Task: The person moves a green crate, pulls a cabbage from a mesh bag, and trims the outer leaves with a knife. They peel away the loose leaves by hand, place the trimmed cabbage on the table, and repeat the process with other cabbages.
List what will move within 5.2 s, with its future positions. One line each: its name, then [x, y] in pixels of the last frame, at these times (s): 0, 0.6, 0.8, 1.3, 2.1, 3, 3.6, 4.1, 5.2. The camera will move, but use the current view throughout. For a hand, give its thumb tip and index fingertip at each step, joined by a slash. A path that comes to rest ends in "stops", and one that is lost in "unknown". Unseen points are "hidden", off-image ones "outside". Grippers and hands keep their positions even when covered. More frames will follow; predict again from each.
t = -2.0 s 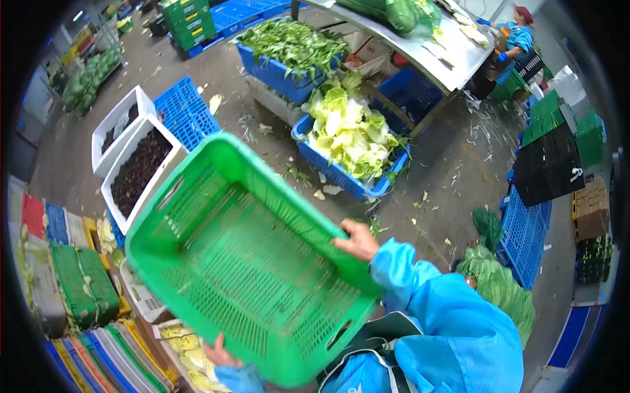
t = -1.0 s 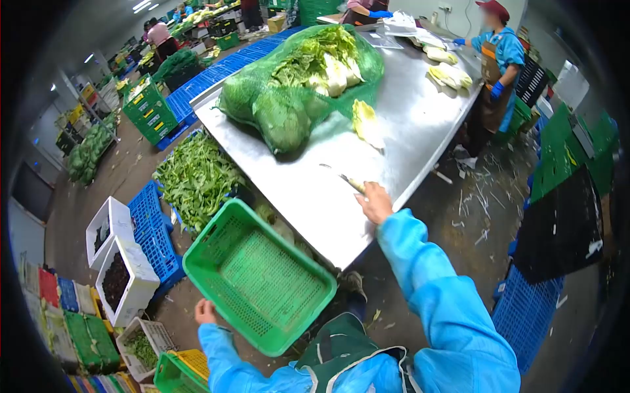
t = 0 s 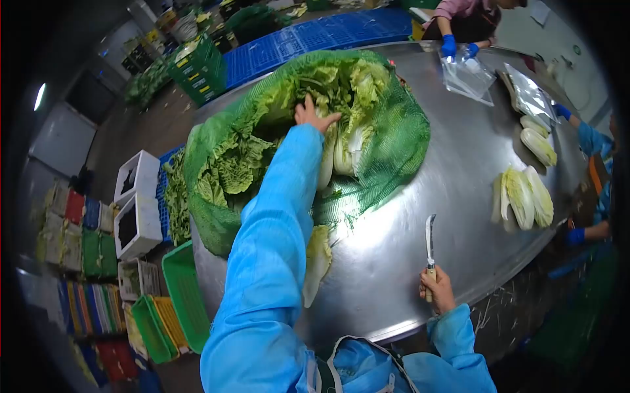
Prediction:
curved knife with wooden handle: [430, 257] [405, 221] [347, 240] [321, 250] [314, 285] [298, 286] [333, 281] [317, 263] [327, 273]
napa cabbage: [317, 133] [292, 227] [265, 276] [251, 272] [287, 303] [280, 310] [283, 277] [290, 277] [278, 281]
left hand: [339, 119]/[302, 98] [308, 254]/[282, 225] [251, 326]/[235, 314] [263, 302]/[242, 273] [278, 317]/[269, 281] [269, 333]/[253, 300] [280, 317]/[266, 298] [289, 279]/[261, 264] [282, 297]/[247, 280]
right hand: [421, 274]/[422, 274] [399, 239]/[400, 239] [356, 250]/[356, 251] [324, 268]/[331, 260] [323, 301]/[331, 296] [300, 302]/[303, 302] [318, 303]/[331, 291] [316, 288]/[326, 270] [323, 296]/[324, 293]

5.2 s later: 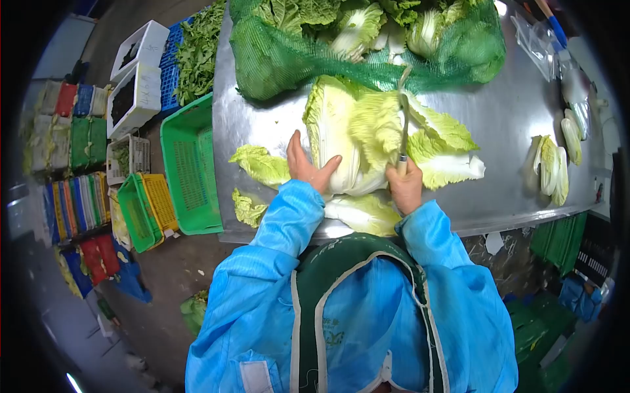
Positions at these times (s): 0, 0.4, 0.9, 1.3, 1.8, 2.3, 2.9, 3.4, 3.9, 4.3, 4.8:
curved knife with wooden handle: [404, 140] [383, 131] [352, 120] [369, 124] [336, 126] [357, 64] [432, 111] [423, 134] [504, 151] [525, 122] [532, 98]
napa cabbage: [338, 138] [314, 137] [310, 151] [309, 141] [296, 155] [307, 165] [213, 145] [373, 103] [458, 122] [491, 101] [486, 104]
left hand: [336, 159]/[295, 131] [318, 156]/[289, 131] [284, 180]/[309, 152] [298, 169]/[314, 145] [263, 174]/[296, 152] [293, 166]/[326, 164] [201, 167]/[227, 131] [355, 162]/[323, 108] [450, 144]/[454, 138] [500, 151]/[480, 109] [488, 149]/[471, 104]
right hand: [388, 166]/[388, 163] [428, 168]/[431, 161] [335, 131]/[338, 134] [351, 157]/[355, 147] [326, 152]/[328, 143] [331, 99]/[342, 96] [405, 139]/[413, 125] [400, 156]/[392, 146] [489, 166]/[483, 154] [515, 136]/[512, 127] [524, 109]/[517, 103]

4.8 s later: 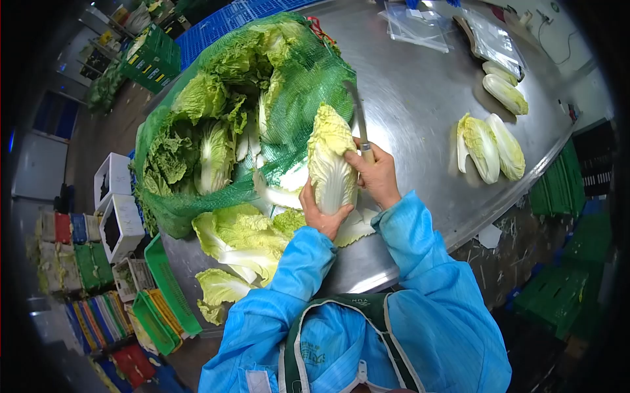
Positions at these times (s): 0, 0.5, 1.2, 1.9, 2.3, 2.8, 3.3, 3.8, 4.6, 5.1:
curved knife with wooden handle: [361, 126] [500, 169] [471, 243] [470, 213] [378, 164] [218, 65] [192, 89] [299, 213] [303, 238] [281, 260]
napa cabbage: [333, 162] [311, 167] [449, 106] [448, 91] stops
napa cabbage: hidden hidden hidden hidden [193, 107] [193, 107] [193, 108] [248, 269] [272, 271] [249, 270]
loose cabbage leaf: hidden [423, 173] [414, 226] stops
left hand: [352, 207]/[308, 178] [304, 182]/[313, 177] [434, 102]/[446, 111] [414, 164]/[413, 132] [240, 274]/[228, 257] [175, 183]/[177, 168] [180, 110]/[194, 104] [223, 289]/[229, 253] [262, 294]/[250, 261] [251, 294]/[231, 265]
right hand: [347, 155]/[351, 144] [454, 179]/[449, 165] [457, 245]/[455, 242] [457, 217]/[454, 214] [363, 186]/[365, 183] [210, 92]/[216, 82] [194, 111]/[197, 96] [296, 238]/[305, 233] [306, 259]/[310, 253] [291, 275]/[298, 269]

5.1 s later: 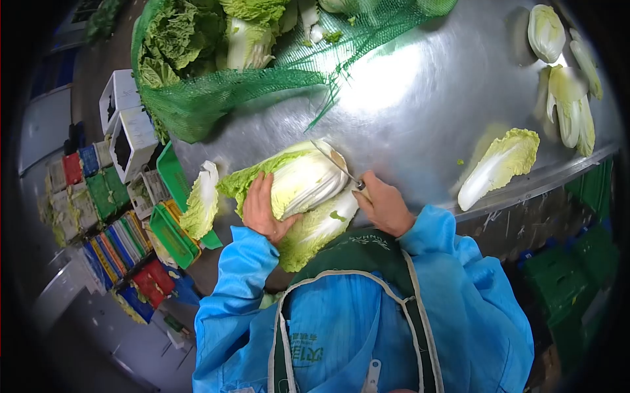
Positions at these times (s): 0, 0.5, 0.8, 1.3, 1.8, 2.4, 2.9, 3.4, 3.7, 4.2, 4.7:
curved knife with wooden handle: [345, 170] [340, 163] [340, 154] [288, 192] [264, 202] [351, 115] [327, 126] [297, 140] [348, 116] [271, 138] [383, 105]
napa cabbage: [295, 182] [297, 172] [295, 171] [261, 199] [262, 173] [304, 149] [291, 156] [275, 166] [275, 166] [261, 155] [255, 161]
left hand: [295, 215]/[270, 176] [289, 203]/[268, 163] [283, 201]/[263, 164] [272, 238]/[230, 203] [252, 187]/[238, 173] [311, 179]/[264, 153] [185, 203]/[187, 180] [275, 188]/[278, 166] [268, 189]/[280, 167] [286, 177]/[258, 171] [248, 182]/[261, 161]
right hand: [358, 193]/[366, 185] [354, 188]/[362, 182] [354, 177]/[359, 169] [290, 211]/[284, 167] [248, 219]/[244, 177] [334, 151]/[351, 131] [317, 158]/[327, 144] [295, 172]/[304, 157] [350, 139]/[352, 123] [287, 168]/[291, 138] [370, 135]/[383, 107]

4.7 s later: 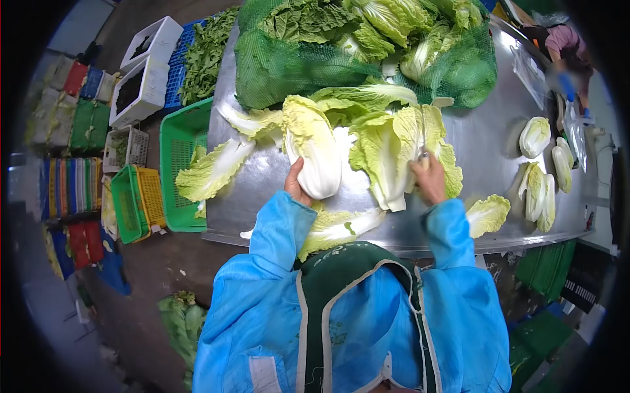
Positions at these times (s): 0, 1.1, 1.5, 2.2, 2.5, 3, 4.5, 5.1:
curved knife with wooden handle: [424, 147] [425, 97] [481, 183] [439, 154] [453, 139] [498, 195] hidden hidden
napa cabbage: [312, 146] [358, 179] [308, 141] [392, 128] [400, 130] [437, 126] [550, 151] [550, 151]
loose cabbage leaf: [487, 215] [487, 215] [487, 215] [487, 215] [487, 215] [487, 215] [450, 205] hidden
left hand: [302, 159]/[312, 151] [343, 178]/[360, 188] [311, 147]/[345, 140] [387, 146]/[391, 135] [399, 148]/[399, 136] [433, 132]/[437, 134] [408, 214]/[410, 212] [369, 43]/[358, 33]
right hand: [411, 163]/[420, 151] [411, 124]/[404, 117] [466, 189]/[465, 187] [427, 151]/[428, 143] [442, 151]/[443, 145] [488, 197]/[482, 196] [465, 204]/[463, 202] [422, 19]/[433, 16]

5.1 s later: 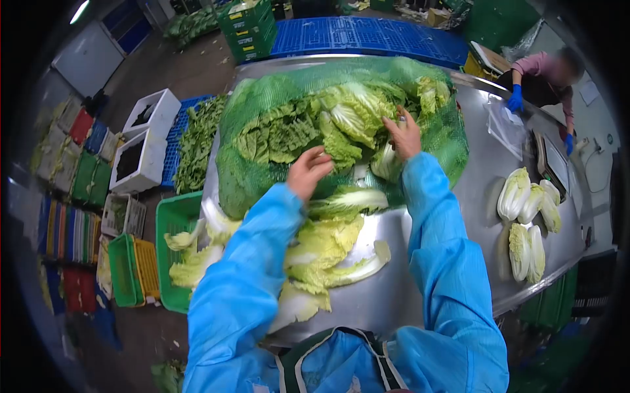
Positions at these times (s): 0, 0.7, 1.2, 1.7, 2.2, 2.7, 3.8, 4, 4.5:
curved knife with wooden handle: hidden [414, 236] [419, 258] [422, 278] [439, 269] [381, 282] [382, 276] [381, 287] [376, 300]
napa cabbage: [359, 113] [376, 218] [405, 217] [354, 272] [349, 274] [354, 274] [349, 273] [338, 281] [322, 298]
left hand: [329, 163]/[321, 149] [365, 236]/[343, 200] [399, 251]/[397, 210] [318, 290]/[337, 256] [343, 299]/[358, 256] [350, 296]/[358, 256] [343, 302]/[347, 261] [336, 298]/[329, 259] [304, 312]/[287, 291]
right hand: [384, 120]/[397, 110] [400, 252]/[401, 245] [418, 208]/[437, 192] [413, 298]/[408, 300] [428, 287]/[434, 282] [377, 303]/[383, 300] [376, 296]/[377, 288] [375, 294]/[376, 274] [365, 304]/[370, 296]

